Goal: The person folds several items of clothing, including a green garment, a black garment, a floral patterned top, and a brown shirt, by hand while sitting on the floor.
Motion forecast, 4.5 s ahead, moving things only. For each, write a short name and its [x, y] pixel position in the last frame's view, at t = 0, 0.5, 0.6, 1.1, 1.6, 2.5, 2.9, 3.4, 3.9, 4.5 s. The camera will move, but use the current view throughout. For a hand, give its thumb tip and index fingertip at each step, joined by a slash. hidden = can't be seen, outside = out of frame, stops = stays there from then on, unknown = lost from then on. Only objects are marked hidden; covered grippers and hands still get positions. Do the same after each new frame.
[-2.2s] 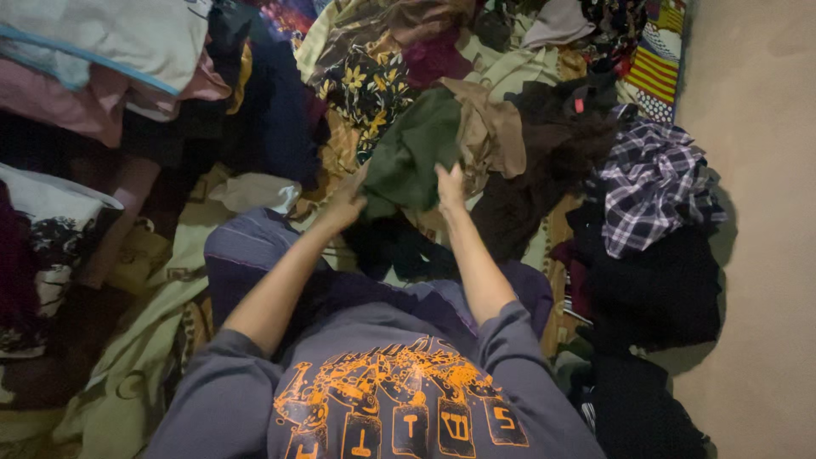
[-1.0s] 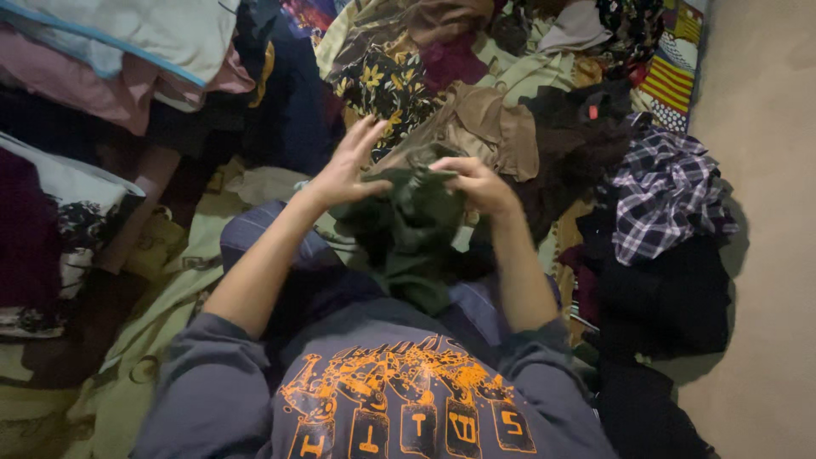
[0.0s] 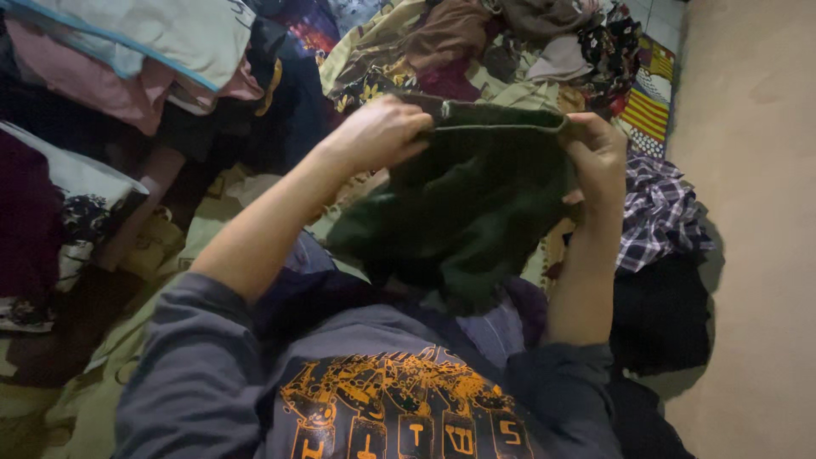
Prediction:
dark green garment: [459, 198] [453, 174] [464, 165] [465, 173] [508, 124] [398, 168] [395, 171] [340, 177] [242, 113] outside
left hand: [427, 149]/[422, 132] [450, 70]/[435, 60] [499, 83]/[495, 74] [450, 129]/[466, 112] [439, 90]/[477, 99] [394, 219]/[401, 188] [365, 214]/[375, 195] [311, 140]/[316, 126] unknown
right hand: [561, 135]/[563, 119] [563, 102]/[558, 99] [537, 105]/[541, 82] [552, 134]/[568, 99] [535, 167]/[551, 135] [406, 206]/[412, 180] [418, 230]/[415, 203] [432, 162]/[423, 149] outside [338, 194]/[340, 165]

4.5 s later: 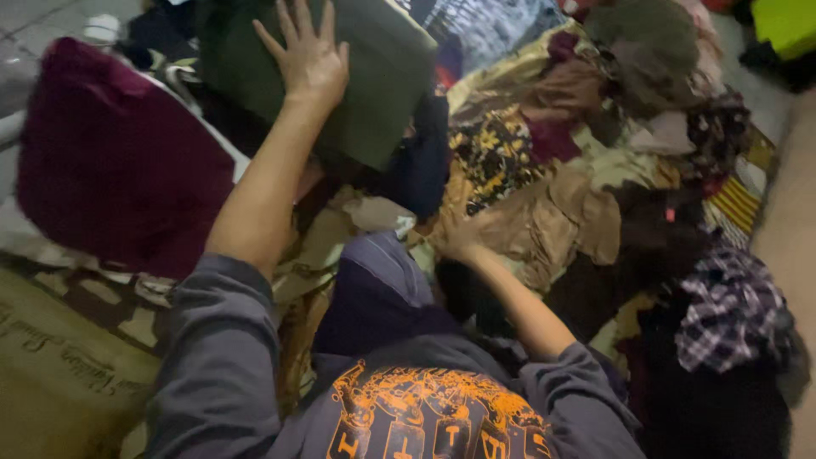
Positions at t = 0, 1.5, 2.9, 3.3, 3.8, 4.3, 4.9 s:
dark green garment: [325, 77] [332, 109] stops
black garment: [467, 293] [661, 214] [554, 283] [633, 259] [684, 274] [661, 258] [680, 193]
left hand: [346, 46]/outside [457, 252]/[457, 240] [571, 255]/[554, 261] [638, 233]/[640, 232] [722, 224]/[721, 218] [692, 225]/[714, 210] [716, 138]/[736, 120]
right hand: [428, 234]/[436, 207] [762, 200]/[735, 198] [574, 273]/[564, 272] [694, 254]/[682, 246] [789, 237]/[777, 210] [735, 259]/[736, 233] [782, 173]/[794, 155]

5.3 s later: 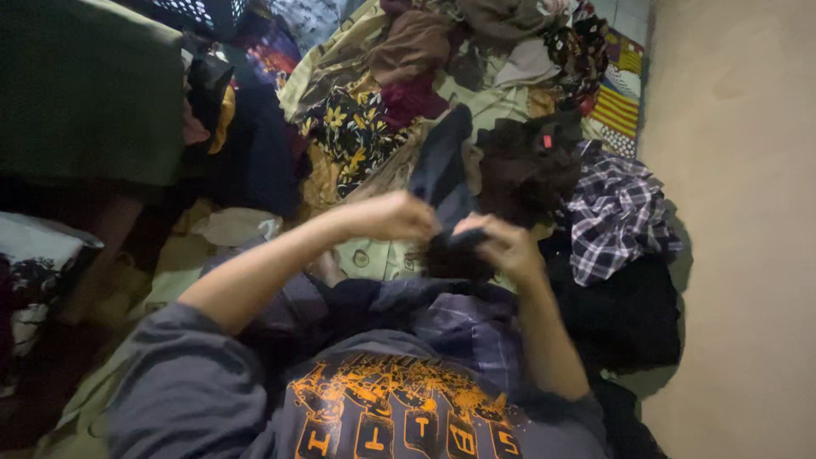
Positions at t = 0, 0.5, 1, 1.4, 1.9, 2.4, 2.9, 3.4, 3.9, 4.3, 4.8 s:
black garment: [446, 185] [425, 186] [426, 179] [413, 241] [419, 214] [394, 244] [420, 235] [374, 238] [127, 115] outside [34, 36]
left hand: [423, 237]/[432, 232] [404, 193]/[406, 176] [404, 216]/[407, 216] [385, 273]/[387, 273] [395, 223]/[391, 221] [400, 220]/[414, 231] [426, 230]/[427, 210] [338, 195]/[354, 200] [27, 58]/[29, 44] [41, 20]/outside [44, 50]/outside
right hand: [473, 249]/[466, 235] [444, 212]/[450, 194] [432, 226]/[420, 212] [423, 289]/[414, 279] [410, 261]/[409, 232] [397, 280]/[383, 265] [465, 226]/[441, 220] [389, 221]/[383, 212] [205, 106]/[192, 90] [89, 77]/[61, 19] [98, 106]/[69, 45]

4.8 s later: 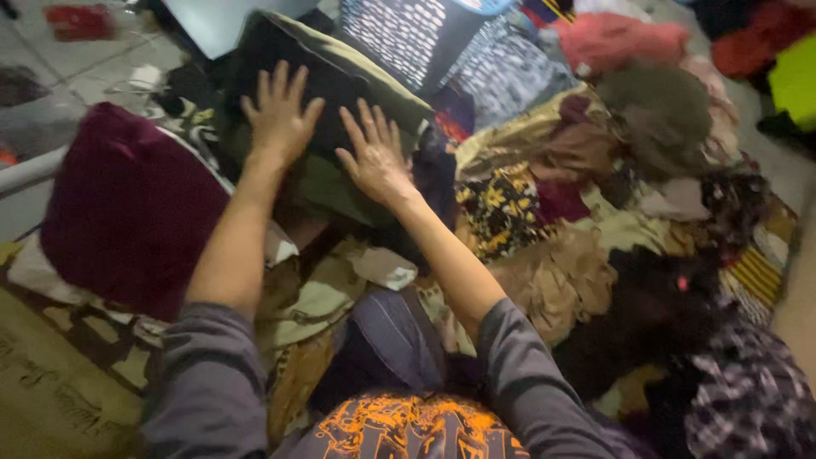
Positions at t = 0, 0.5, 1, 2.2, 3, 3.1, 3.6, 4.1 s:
black garment: [329, 99] [365, 154] stops
black and yellow floral garment: [502, 207] [502, 207] [474, 211] [512, 297] [491, 315] [496, 321] [505, 330] [579, 305]
left hand: [321, 105]/[301, 69] [433, 215]/[430, 178] [486, 275]/[489, 243] [490, 425]/[499, 429] [492, 306]/[488, 307] [498, 317]/[501, 313] [515, 333]/[509, 333] [589, 253]/[605, 267]
right hand: [339, 153]/[346, 109] [440, 306]/[441, 283] [502, 342]/[518, 320] [518, 325]/[529, 306] [454, 408]/[458, 404] [481, 372]/[475, 378] [592, 315]/[573, 300] [642, 323]/[620, 298]

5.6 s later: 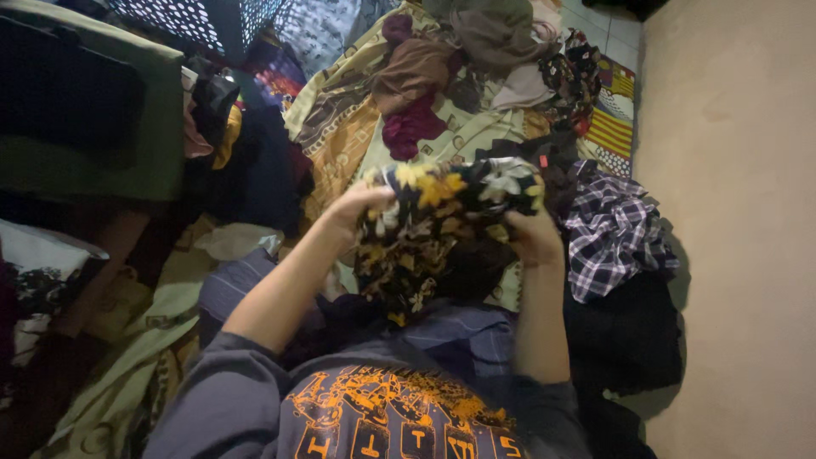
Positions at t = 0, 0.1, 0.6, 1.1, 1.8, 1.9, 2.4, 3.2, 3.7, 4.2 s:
black and yellow floral garment: [427, 227] [428, 220] [457, 163] [420, 189] [421, 186] [441, 138] [408, 196] [402, 216] [422, 239] [433, 231]
left hand: [394, 196]/[408, 182] [393, 184]/[404, 172] [444, 66]/[446, 69] [375, 221]/[363, 221] [375, 155]/[380, 156] [396, 101]/[402, 105] [404, 280]/[400, 272] [427, 349]/[449, 332] [424, 357]/[446, 330] [427, 365]/[446, 353]
right hand: [512, 215]/[509, 184] [502, 205]/[499, 188] [568, 113]/[574, 97] [501, 254]/[503, 231] [502, 174]/[504, 164] [549, 132]/[560, 122] [494, 254]/[492, 247] [406, 218]/[417, 205] [485, 198]/[495, 184] [361, 233]/[366, 219]

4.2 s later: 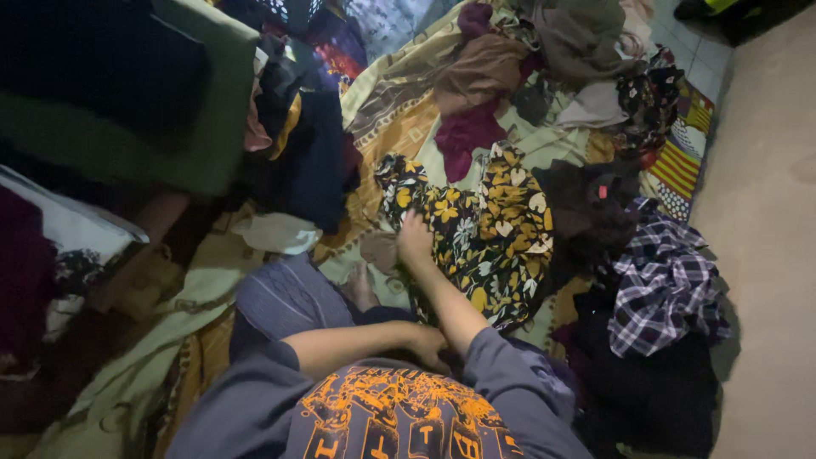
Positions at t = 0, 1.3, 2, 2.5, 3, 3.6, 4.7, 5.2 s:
black and yellow floral garment: [474, 242] [520, 261] [461, 266] [534, 232] [539, 278] [468, 286] [556, 262] [589, 179]
left hand: [445, 378]/[465, 369] [427, 225]/[458, 220] [481, 261]/[491, 257] [460, 235]/[465, 211] [463, 290]/[475, 291] [474, 284]/[485, 283] [544, 147]/[548, 134] [572, 111]/[538, 122]
right hand: [399, 229]/[407, 215] [591, 268]/[580, 221] [509, 258]/[509, 219] [586, 219]/[576, 204] [637, 258]/[617, 242] [469, 300]/[461, 300] [689, 207]/[672, 196] [721, 234]/[690, 211]

